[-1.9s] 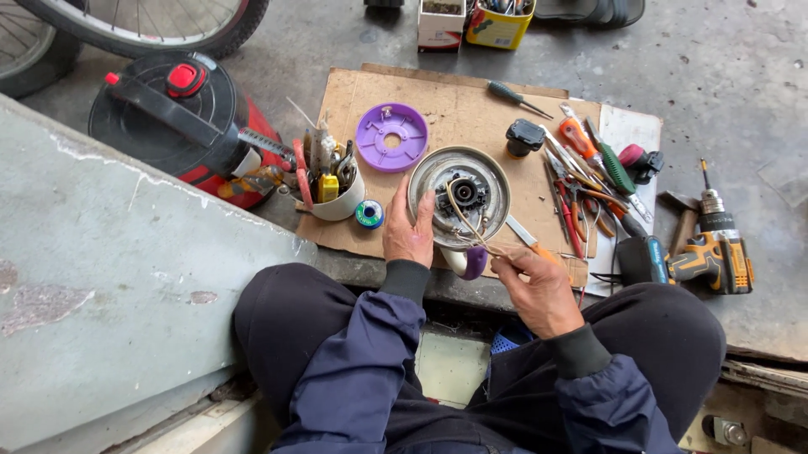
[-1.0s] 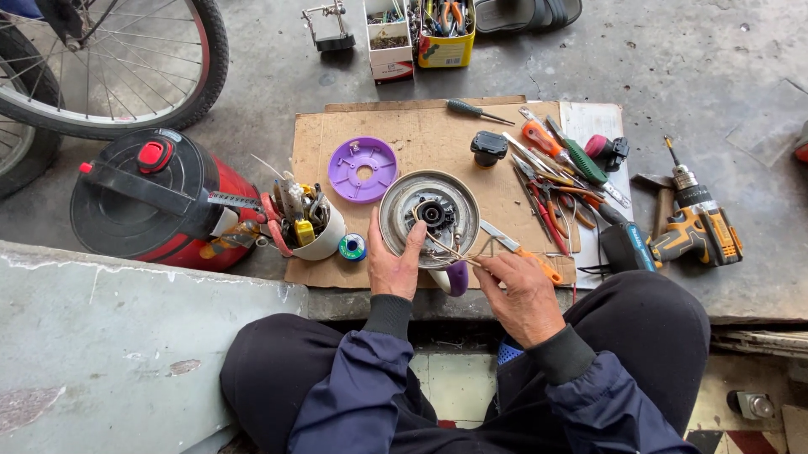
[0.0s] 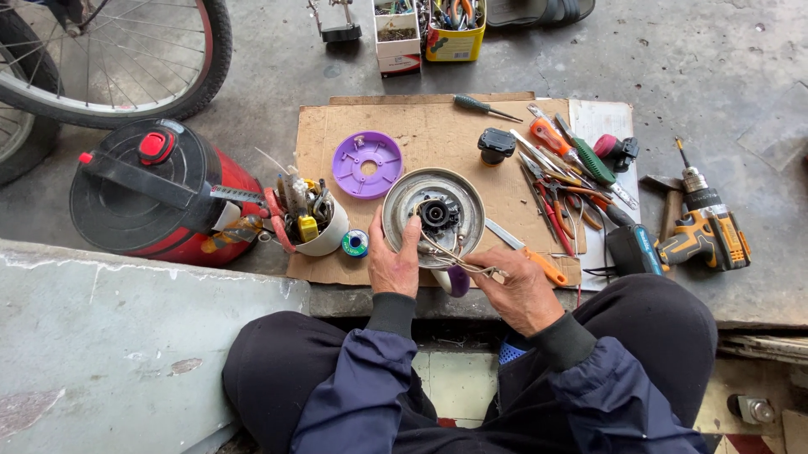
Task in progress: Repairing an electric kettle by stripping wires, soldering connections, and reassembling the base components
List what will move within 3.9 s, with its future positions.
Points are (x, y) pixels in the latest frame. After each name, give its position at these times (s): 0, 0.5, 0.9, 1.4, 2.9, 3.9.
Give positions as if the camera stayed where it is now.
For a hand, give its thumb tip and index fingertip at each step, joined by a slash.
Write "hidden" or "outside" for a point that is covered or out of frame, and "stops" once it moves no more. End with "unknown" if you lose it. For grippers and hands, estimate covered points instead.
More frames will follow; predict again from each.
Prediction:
green utility knife: (590, 159) (590, 159) (590, 159) (590, 159) (579, 143) (615, 250)
left hand: (415, 213)/(380, 203) (410, 216)/(372, 196) (396, 229)/(383, 200) (407, 227)/(395, 199) (404, 234)/(391, 207) (409, 229)/(396, 205)
right hand: (468, 270)/(459, 259) (599, 239)/(593, 242) (598, 240)/(594, 236) (539, 237)/(543, 240) (585, 164)/(594, 153) (623, 224)/(595, 255)

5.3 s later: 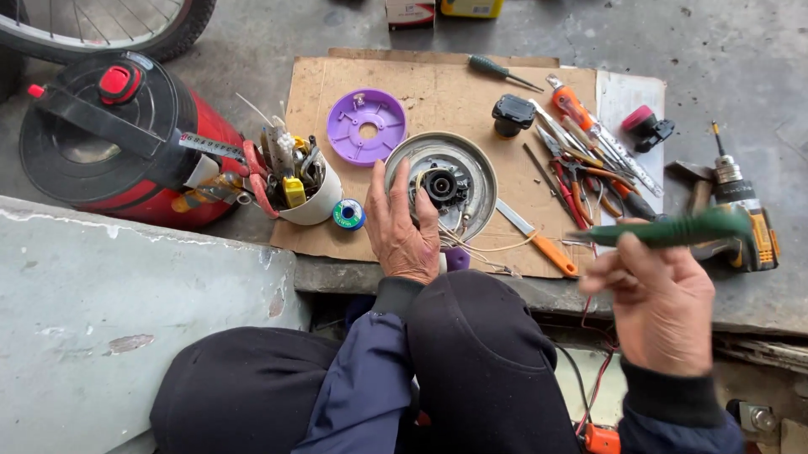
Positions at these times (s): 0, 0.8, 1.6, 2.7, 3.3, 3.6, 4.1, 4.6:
green utility knife: (667, 231) (549, 216) (535, 241) (525, 263) (525, 261) (526, 260) (530, 253) (526, 252)
left hand: (424, 195)/(405, 162) (431, 188)/(423, 156) (416, 191)/(415, 159) (413, 188)/(412, 158) stops
right hand: (635, 245)/(627, 228) (492, 229)/(504, 219) (471, 245)/(488, 233) (465, 263)/(464, 234) (468, 261)/(464, 235) (467, 263)/(465, 237) (467, 262)/(467, 238) (463, 258)/(464, 231)

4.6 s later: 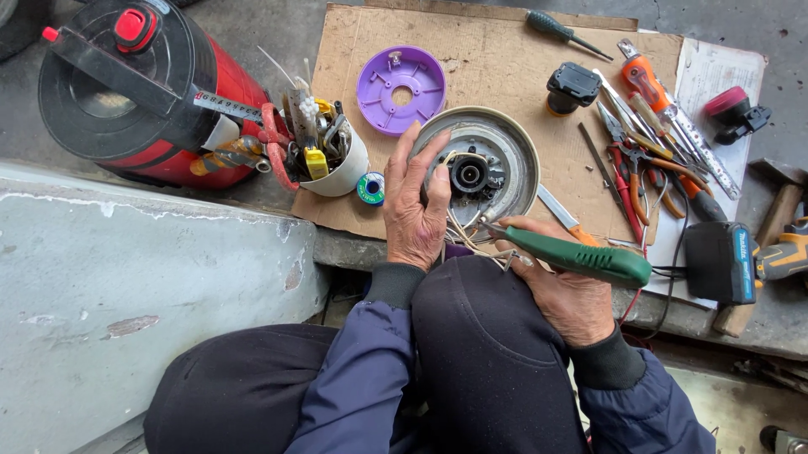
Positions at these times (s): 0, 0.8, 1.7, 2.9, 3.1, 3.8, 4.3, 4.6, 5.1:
left hand: (443, 170)/(448, 136) (450, 169)/(454, 136) (457, 173)/(460, 140) stops

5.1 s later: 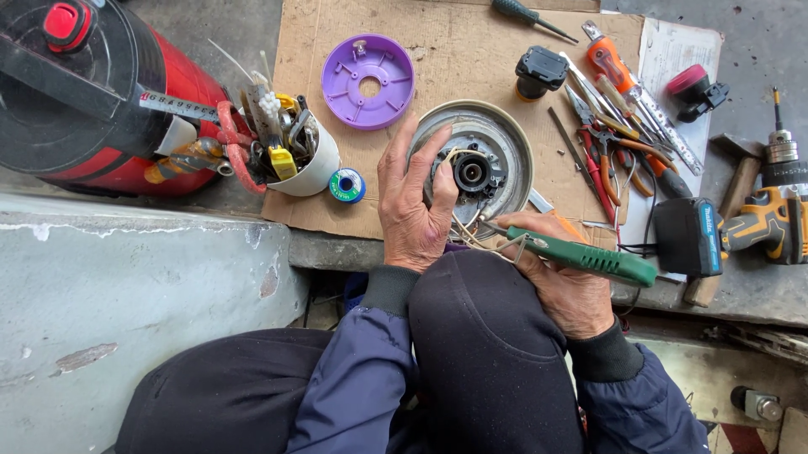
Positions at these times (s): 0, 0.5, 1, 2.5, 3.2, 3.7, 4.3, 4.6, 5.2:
electric kettle with exposed metal base and purple handle: (468, 168) (468, 168) (472, 166) (476, 163) (447, 166) stops
green utility knife: (576, 255) (573, 260) (579, 251) (581, 263) (570, 246) (567, 248) (568, 254) (562, 254) (557, 253)
left hand: (446, 164)/(450, 130) (446, 163)/(450, 130) (446, 163)/(450, 128) (445, 160)/(451, 125) (412, 172)/(408, 138) (410, 174)/(406, 140) (410, 175)/(406, 139) stops

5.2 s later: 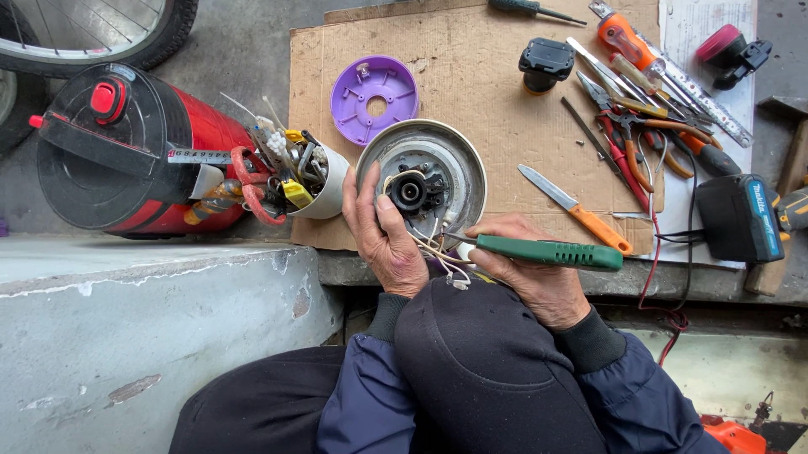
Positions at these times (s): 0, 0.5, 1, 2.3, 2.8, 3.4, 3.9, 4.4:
electric kettle with exposed metal base and purple handle: (420, 185) (422, 185) (422, 186) (505, 159) (497, 150) (488, 152) stops
green utility knife: (543, 251) (538, 254) (538, 252) (631, 199) (619, 183) (616, 171) (609, 164) (603, 184)
left hand: (385, 197)/(379, 167) (386, 197)/(380, 166) (386, 199)/(380, 168) (501, 160)/(480, 122) (495, 149)/(474, 116) stops
right hand: (473, 255)/(471, 232) (471, 262)/(469, 241) (469, 252)/(468, 227) (547, 217)/(558, 195) (543, 205)/(549, 190) (544, 205)/(554, 185) (544, 206)/(550, 187) (531, 212)/(536, 187)

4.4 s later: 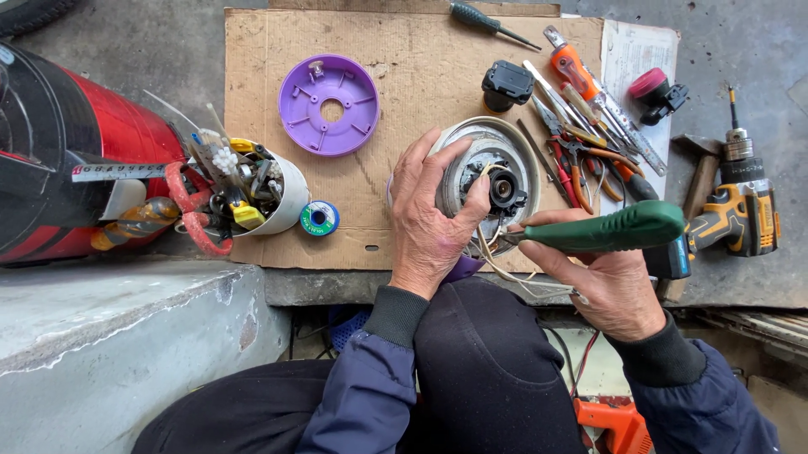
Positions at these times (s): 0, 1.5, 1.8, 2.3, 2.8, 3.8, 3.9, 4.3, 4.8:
electric kettle with exposed metal base and purple handle: (480, 184) (477, 186) (479, 185) (478, 185) (478, 186) (461, 183) (442, 175) (429, 185) (429, 186)
green utility knife: (598, 231) (601, 236) (607, 235) (591, 242) (591, 246) (804, 292) outside (611, 266) (527, 270)
left hand: (488, 179)/(467, 142) (486, 179)/(465, 141) (486, 180)/(465, 141) (486, 179)/(465, 141) (484, 180)/(466, 141) (438, 177)/(391, 121) (416, 173)/(372, 122) (400, 176)/(362, 128) (396, 174)/(358, 129)
right hand: (521, 250)/(527, 223) (520, 252)/(525, 229) (529, 252)/(531, 231) (524, 254)/(526, 229) (524, 258)/(525, 233) (704, 272)/(722, 239) (794, 287)/outside (525, 266)/(542, 231) (459, 264)/(478, 244)

